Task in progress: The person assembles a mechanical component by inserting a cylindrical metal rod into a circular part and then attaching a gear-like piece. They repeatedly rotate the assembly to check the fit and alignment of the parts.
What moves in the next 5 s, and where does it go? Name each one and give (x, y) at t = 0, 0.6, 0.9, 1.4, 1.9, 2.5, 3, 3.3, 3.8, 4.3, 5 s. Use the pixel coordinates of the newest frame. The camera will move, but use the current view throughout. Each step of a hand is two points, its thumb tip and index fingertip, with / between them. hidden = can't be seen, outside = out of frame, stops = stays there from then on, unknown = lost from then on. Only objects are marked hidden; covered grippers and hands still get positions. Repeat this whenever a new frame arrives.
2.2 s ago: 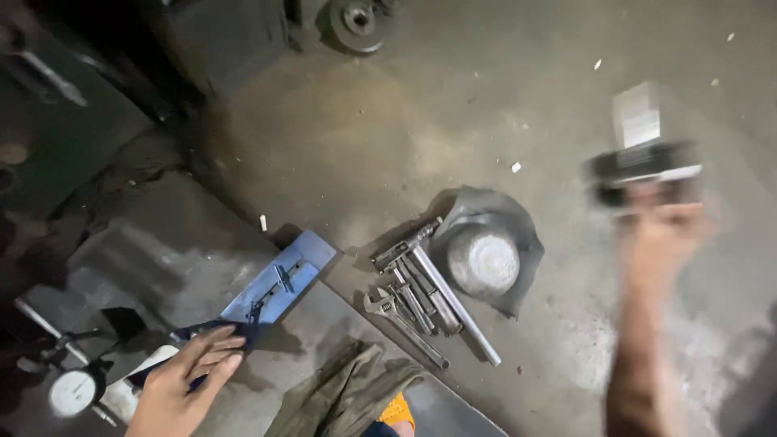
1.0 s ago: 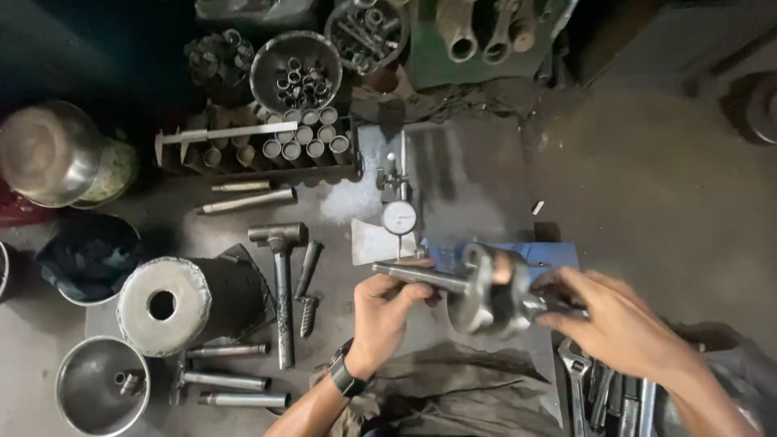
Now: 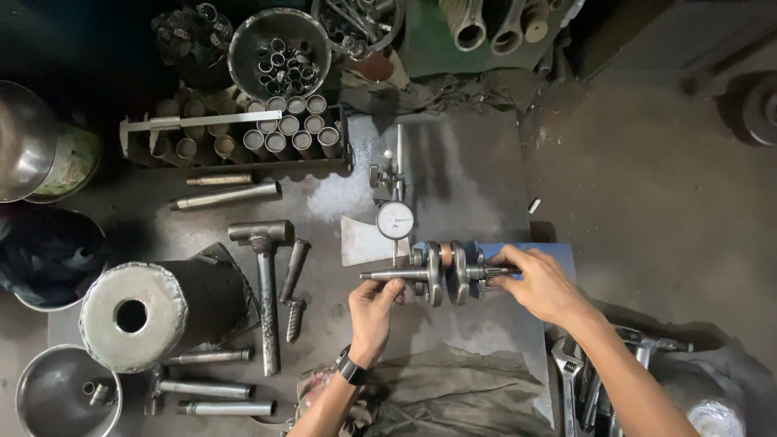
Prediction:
left hand: (399, 282)/(402, 282) (408, 284)/(402, 265) (418, 288)/(405, 260) stops
right hand: (493, 282)/(497, 262) (501, 265)/(496, 257) (497, 262)/(494, 268) (492, 273)/(491, 267) (503, 255)/(495, 259) (493, 274)/(491, 269) (501, 260)/(493, 259) (497, 263)/(497, 272) (491, 283)/(492, 265) (492, 279)/(494, 267) (495, 276)/(490, 258)

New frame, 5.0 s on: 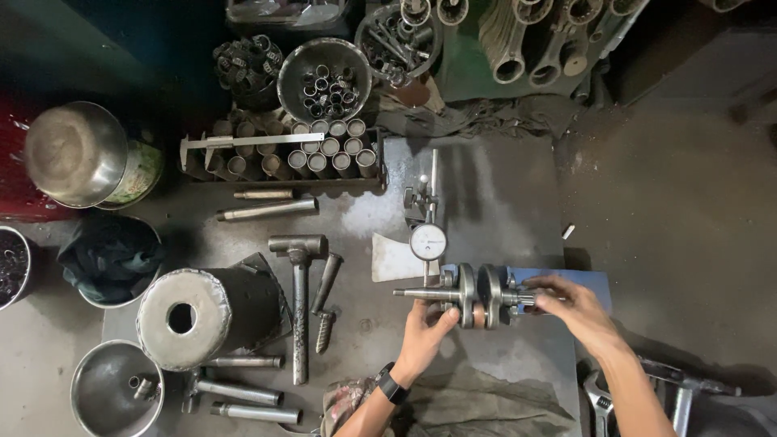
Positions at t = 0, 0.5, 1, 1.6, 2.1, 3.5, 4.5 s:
steel crankshaft with copper connecting rod: (478, 296) (479, 297) (479, 296) (477, 296) (575, 401) (217, 421) (163, 411)
tapered steel punch: (325, 283) (325, 283) (325, 283) (325, 283) (325, 283) (305, 294) (55, 403)
left hand: (454, 312)/(442, 285) (454, 313)/(442, 286) (454, 312)/(442, 289) (432, 301)/(435, 297) (564, 433)/(569, 348) outside (140, 434)/(170, 425)
right hand: (535, 307)/(529, 287) (535, 293)/(534, 305) (530, 313)/(531, 294) (526, 302)/(523, 281) (597, 380)/(585, 322) (315, 294)/(307, 285) outside/(31, 436)

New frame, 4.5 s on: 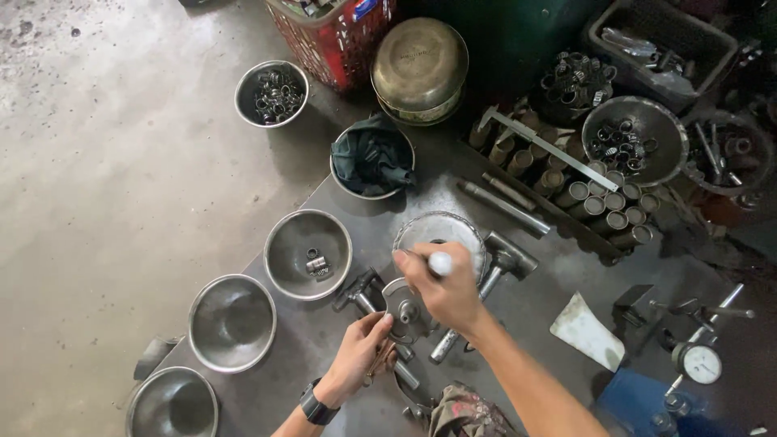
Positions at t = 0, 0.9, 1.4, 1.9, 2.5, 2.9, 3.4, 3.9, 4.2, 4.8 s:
steel crankshaft with copper connecting rod: (407, 311) (393, 303) (593, 401) outside outside outside outside outside stops
tapered steel punch: (437, 266) (521, 307) (547, 326) stops
left hand: (387, 314)/(399, 324) (370, 316)/(383, 310) (504, 386)/(516, 360) outside (665, 428)/(665, 427) (657, 416)/(652, 419) (663, 428)/(657, 411) outside/(664, 407) outside/(665, 409) outside/(669, 410)
right hand: (401, 254)/(415, 279) (523, 297)/(536, 298) outside outside outside outside outside outside outside outside

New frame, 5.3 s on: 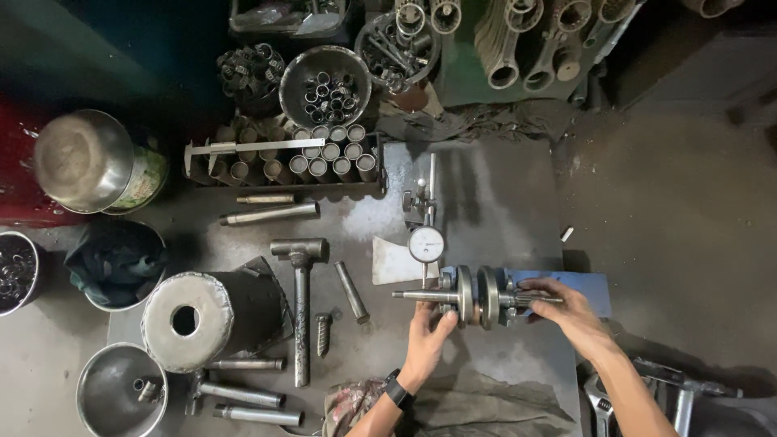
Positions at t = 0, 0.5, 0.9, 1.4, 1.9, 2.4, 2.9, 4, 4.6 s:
steel crankshaft with copper connecting rod: (476, 297) (475, 298) (479, 301) (483, 349) (520, 393) (496, 313) (490, 298) stops
left hand: (451, 314)/(443, 289) (451, 315)/(442, 289) (430, 304)/(436, 307) (417, 281)/(453, 287) (485, 267)/(505, 278) (440, 318)/(443, 312) (439, 301)/(443, 298) (458, 318)/(446, 288) (458, 318)/(446, 288)
right hand: (531, 307)/(523, 287) (533, 294)/(527, 297) (537, 306)/(541, 308) (537, 320)/(530, 302) (556, 420)/(544, 389) (516, 309)/(513, 295) (507, 294)/(504, 282) (546, 295)/(543, 306) (556, 293)/(549, 299)

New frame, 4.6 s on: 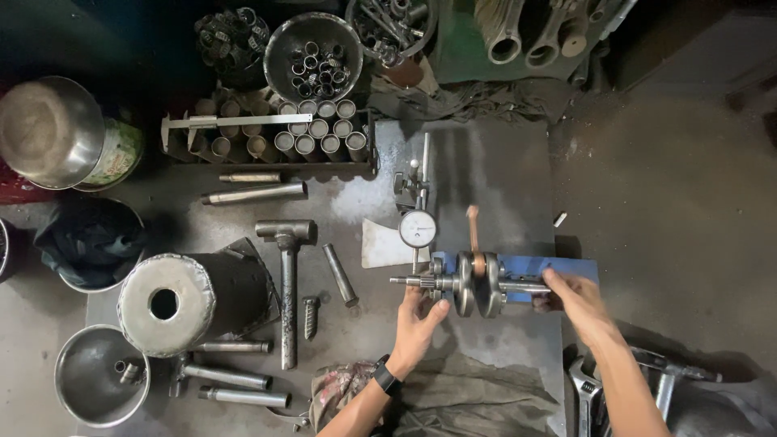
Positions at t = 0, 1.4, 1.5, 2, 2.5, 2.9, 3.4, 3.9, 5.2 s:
steel crankshaft with copper connecting rod: (478, 284) (479, 286) (478, 287) (483, 289) (485, 289) (483, 290) (481, 289) (481, 288) (531, 334)
left hand: (445, 302)/(435, 272) (408, 224)/(391, 180) (400, 213)/(394, 173) (403, 210)/(395, 173) (409, 209)/(396, 172) (404, 210)/(394, 172) (406, 210)/(395, 172) (402, 223)/(384, 180) (551, 284)/(565, 297)
right hand: (544, 278)/(537, 284) (562, 273)/(546, 269) (563, 275)/(546, 272) (562, 278)/(548, 276) (550, 282)/(541, 291) (544, 298)/(541, 287) (551, 278)/(541, 291) (542, 286)/(540, 292) (563, 315)/(535, 294)

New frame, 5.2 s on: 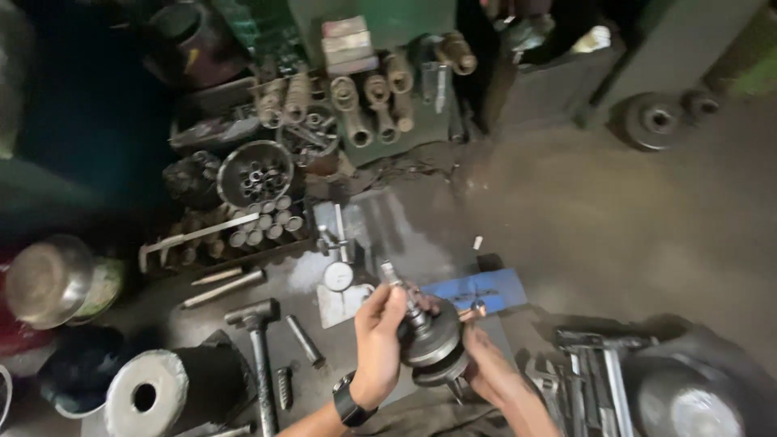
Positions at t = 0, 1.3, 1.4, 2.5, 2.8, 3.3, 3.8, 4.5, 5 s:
steel crankshaft with copper connecting rod: (435, 345) outside outside (410, 335) stops
left hand: (399, 288)/(416, 297) (496, 395)/(498, 375) (508, 415)/(508, 386) (368, 354)/(371, 351) (367, 351)/(371, 347) (378, 354)/(369, 330) stops
right hand: (477, 327)/(458, 317) outside/(749, 435) outside/(698, 418) (441, 337)/(443, 321) (442, 336)/(444, 320) (472, 310)/(473, 320) (469, 320)/(470, 324) (474, 307)/(468, 321) (468, 325)/(469, 322)

